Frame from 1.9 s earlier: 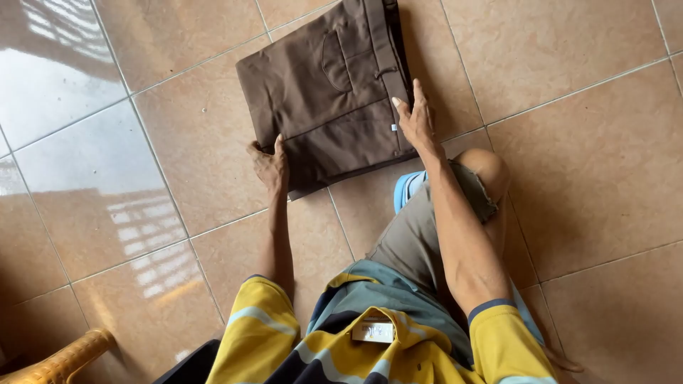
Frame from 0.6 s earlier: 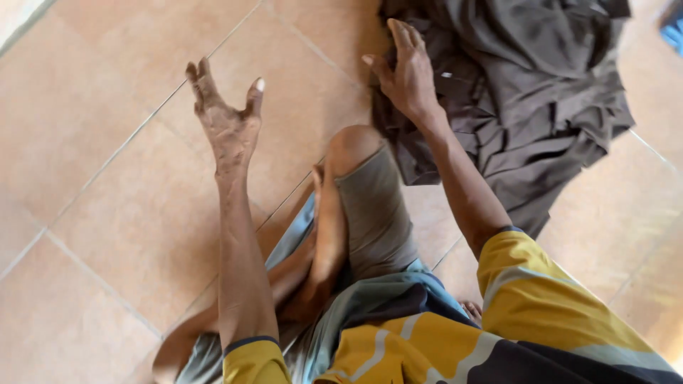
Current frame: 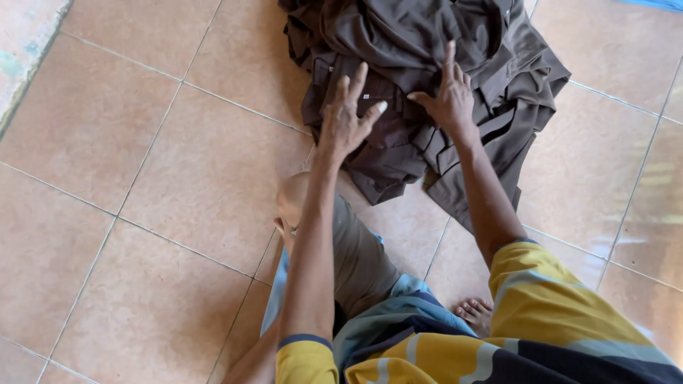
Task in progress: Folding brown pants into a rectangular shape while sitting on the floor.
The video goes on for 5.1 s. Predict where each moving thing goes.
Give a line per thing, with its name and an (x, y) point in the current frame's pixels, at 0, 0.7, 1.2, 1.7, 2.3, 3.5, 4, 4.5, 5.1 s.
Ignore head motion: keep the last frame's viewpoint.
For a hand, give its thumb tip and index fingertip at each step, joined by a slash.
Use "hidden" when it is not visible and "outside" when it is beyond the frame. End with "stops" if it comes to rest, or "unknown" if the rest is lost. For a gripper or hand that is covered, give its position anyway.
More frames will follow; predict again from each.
brown pants: (400, 48) (382, 87) (348, 97) (234, 135) (213, 254) (177, 295) (178, 310) (170, 321) (155, 351)
left hand: (384, 102)/(361, 63) (381, 130)/(353, 110) (308, 125)/(292, 110) (191, 209)/(169, 193) (188, 360)/(182, 375) (225, 300)/(190, 324) outside (233, 310)/(222, 312) (211, 360)/(195, 350)
right hand: (405, 95)/(455, 43) (368, 166)/(368, 163) (368, 135)/(399, 114) (253, 147)/(246, 130) (211, 220)/(210, 190) (238, 305)/(252, 290) (226, 295)/(227, 261) (260, 344)/(247, 325) (204, 268)/(169, 267)

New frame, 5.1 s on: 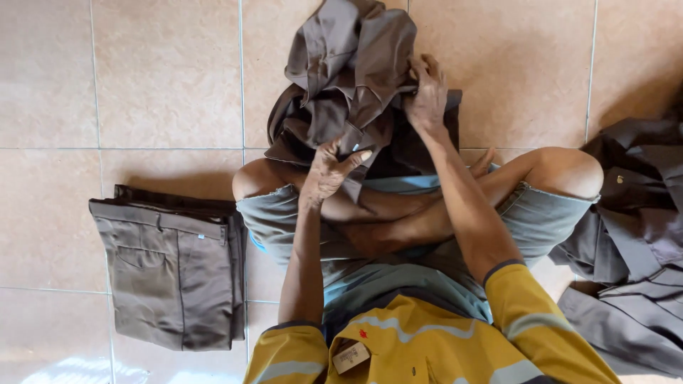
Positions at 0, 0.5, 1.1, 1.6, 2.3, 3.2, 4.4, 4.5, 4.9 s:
brown pants: (354, 91) (383, 86) (364, 91) (377, 90) (374, 95) (380, 92) (364, 97) stops
left hand: (370, 152)/(370, 130) (328, 19)/(328, 8) (355, 121)/(333, 98) (342, 107)/(339, 87) (387, 157)/(381, 139) (408, 121)/(405, 95) (294, 19)/(289, 3) (315, 22)/(312, 18) (306, 36)/(309, 44)
right hand: (414, 92)/(410, 56) (472, 55)/(472, 50) (432, 135)/(425, 100) (458, 80)/(439, 111) (405, 134)/(414, 129) (413, 119)/(409, 121) (420, 132)/(405, 118) (416, 141)/(402, 141) (413, 156)/(397, 127)

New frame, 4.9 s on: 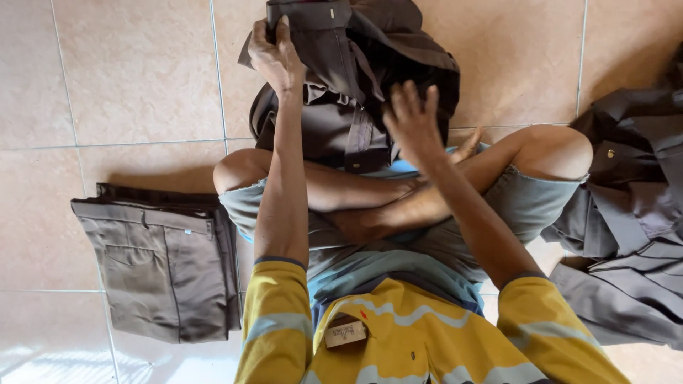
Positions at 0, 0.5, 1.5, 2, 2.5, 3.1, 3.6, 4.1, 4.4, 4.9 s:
brown pants: (352, 83) (363, 84) (354, 72) (357, 71) (356, 60) (378, 64) (417, 50) (405, 43) (419, 60) (432, 59)
left hand: (280, 18)/(284, 26) (271, 20)/(276, 27) (421, 61)/(438, 55) (364, 22)/(356, 9) (291, 26)/(278, 24) (308, 25)/(294, 23) (334, 44)/(316, 44) (205, 15)/(201, 12) (213, 67)/(208, 66) (230, 105)/(229, 107)
right hand: (402, 140)/(384, 110) (462, 66)/(463, 65) (426, 75)/(431, 66) (329, 149)/(329, 140) (399, 99)/(394, 84) (355, 116)/(367, 108) (351, 85)/(384, 76) (483, 43)/(511, 24) (500, 88)/(503, 79) (438, 49)/(441, 48)

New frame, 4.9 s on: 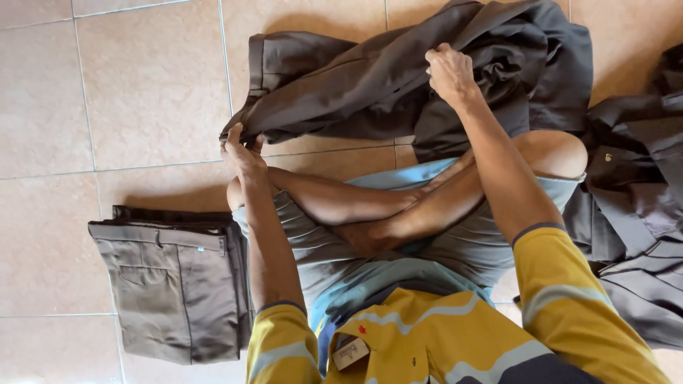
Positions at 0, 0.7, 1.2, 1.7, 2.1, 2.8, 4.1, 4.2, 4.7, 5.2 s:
brown pants: (427, 77) (419, 81) (417, 81) (420, 84) (421, 84) (418, 85) (415, 85) (415, 85) (389, 90) (365, 94)
left hand: (239, 126)/(238, 127) (235, 125)/(237, 123) (233, 130)/(239, 127) (228, 129)/(232, 126) (222, 131)/(226, 127) (223, 133)/(222, 130) (217, 133)/(220, 128) (215, 132)/(223, 124) (375, 112)/(352, 65) (286, 59)/(294, 52)
right hand: (432, 67)/(435, 67) (412, 77)/(432, 87) (304, 125)/(310, 122) (361, 128)/(356, 116) (398, 99)/(390, 89) (403, 100)/(402, 96) (438, 68)/(430, 70) (433, 76)/(425, 75) (403, 86)/(397, 87) (393, 55)/(393, 57)

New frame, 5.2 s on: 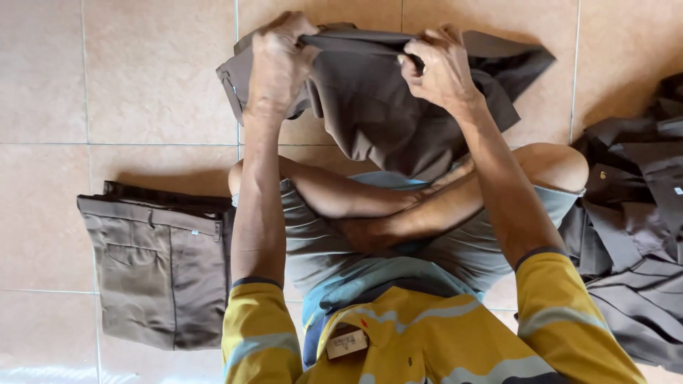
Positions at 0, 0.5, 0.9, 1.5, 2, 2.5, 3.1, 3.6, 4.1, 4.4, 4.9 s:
brown pants: (379, 91) (329, 87) (332, 68) (340, 84) (334, 85) (329, 84) (330, 85) (325, 86) (318, 86) stops
left hand: (305, 48)/(315, 42) (213, 32)/(202, 37) (182, 9)/(184, 14) (208, 159)/(212, 149) (275, 137)/(252, 130) (300, 105)/(282, 78) (315, 155)/(314, 135) (295, 133)/(292, 136) (311, 145)/(312, 134) (320, 139)/(326, 138) (321, 154)/(321, 143)
right hand: (408, 56)/(408, 57) (405, 85)/(417, 96) (462, 41)/(472, 30) (406, 137)/(401, 121) (405, 130)/(406, 109) (405, 129)/(411, 103) (462, 102)/(476, 93) (439, 110)/(444, 108) (447, 111)/(452, 113) (448, 109)/(451, 110) (442, 116)/(445, 116)

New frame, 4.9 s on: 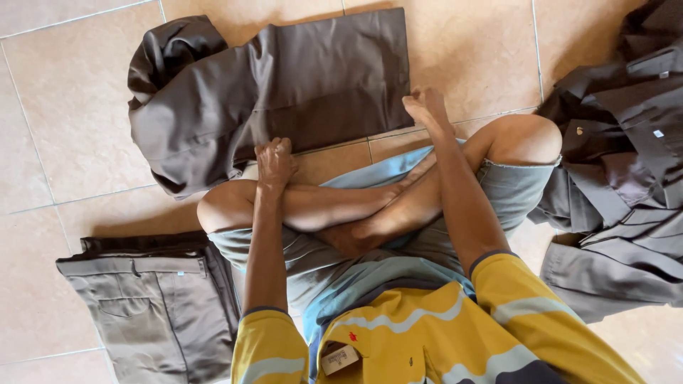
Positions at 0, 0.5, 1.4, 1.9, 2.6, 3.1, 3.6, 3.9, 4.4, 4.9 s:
brown pants: (269, 96) (271, 93) (276, 95) (283, 97) (285, 98) (282, 97) (249, 103) (264, 98) (314, 88) (309, 90)
left hand: (291, 163)/(287, 153) (303, 152)/(296, 139) (288, 144)/(251, 120) (329, 154)/(328, 144) (324, 142)/(326, 144) (330, 151)/(336, 125) (332, 150)/(333, 146) (340, 152)/(339, 131) (323, 143)/(318, 128) (228, 127)/(214, 144)
right hand: (405, 99)/(409, 98) (399, 82)/(411, 90) (430, 89)/(433, 86) (430, 81)/(436, 85) (432, 77)/(434, 82) (435, 71)/(433, 69) (356, 85)/(374, 81) (390, 65)/(397, 64) (408, 81)/(425, 58) (389, 92)/(401, 69)

